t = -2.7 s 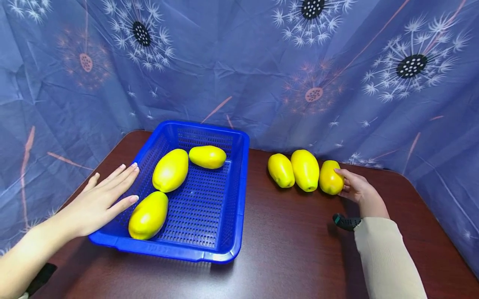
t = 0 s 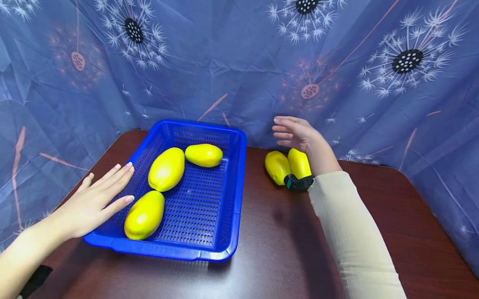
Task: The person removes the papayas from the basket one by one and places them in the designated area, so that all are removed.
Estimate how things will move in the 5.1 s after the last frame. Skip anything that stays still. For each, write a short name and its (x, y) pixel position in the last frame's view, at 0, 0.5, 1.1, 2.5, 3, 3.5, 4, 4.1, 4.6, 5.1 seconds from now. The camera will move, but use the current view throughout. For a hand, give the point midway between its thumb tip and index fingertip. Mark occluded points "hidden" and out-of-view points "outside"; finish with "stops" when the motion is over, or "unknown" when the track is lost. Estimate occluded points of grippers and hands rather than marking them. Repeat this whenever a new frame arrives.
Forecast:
small yellow papaya: (204, 154) (204, 154) (204, 154) (198, 166) (192, 150) (194, 133) (212, 131) (216, 131) (239, 140) (260, 154)
right hand: (279, 120) (241, 120) (211, 133) (200, 165) (201, 145) (207, 130) (225, 126) (228, 126) (251, 136) (271, 151)

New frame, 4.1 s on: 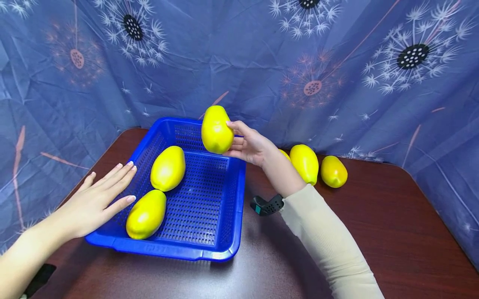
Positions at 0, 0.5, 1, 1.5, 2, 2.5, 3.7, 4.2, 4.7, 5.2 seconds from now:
small yellow papaya: (217, 130) (240, 139) (262, 153) (274, 173) (280, 190) (287, 203) (286, 206) (287, 207) (290, 206) (292, 206)
right hand: (230, 124) (253, 134) (274, 150) (287, 170) (291, 189) (297, 201) (294, 202) (297, 202) (300, 203) (310, 197)

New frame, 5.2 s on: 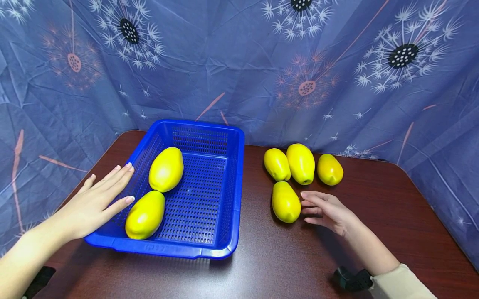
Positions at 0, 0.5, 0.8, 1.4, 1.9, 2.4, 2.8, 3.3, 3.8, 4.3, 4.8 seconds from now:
right hand: (306, 195) (305, 182) (296, 175) (267, 160) (237, 149) (210, 139) (202, 137) (193, 146) (186, 149) (179, 154) (173, 164)

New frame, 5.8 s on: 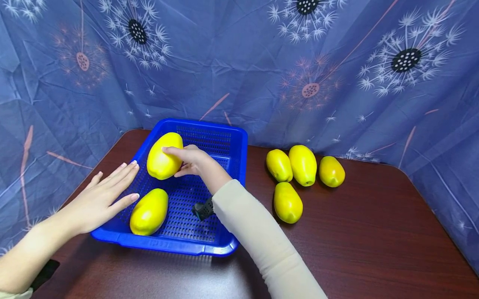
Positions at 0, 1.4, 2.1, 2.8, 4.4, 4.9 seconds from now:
large yellow papaya: (165, 156) (188, 142) (225, 150) (264, 165) (327, 199) (324, 208)
right hand: (171, 154) (200, 136) (239, 143) (277, 159) (343, 196) unknown

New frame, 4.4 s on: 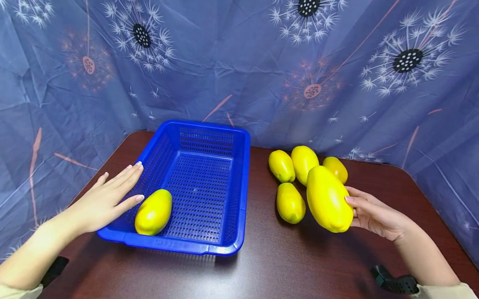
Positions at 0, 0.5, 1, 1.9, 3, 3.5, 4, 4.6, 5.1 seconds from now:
large yellow papaya: (329, 199) (327, 209) (325, 216) hidden (319, 215) stops

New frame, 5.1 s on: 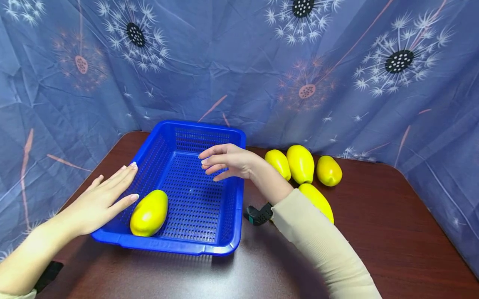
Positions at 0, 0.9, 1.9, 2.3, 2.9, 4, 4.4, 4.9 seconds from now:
yellow-green papaya: (149, 213) (149, 213) (149, 213) (149, 212) (146, 210) (161, 179) (172, 166) (190, 157)
right hand: (206, 160) (170, 173) (162, 199) (154, 205) (149, 200) (167, 166) (179, 152) (199, 143)

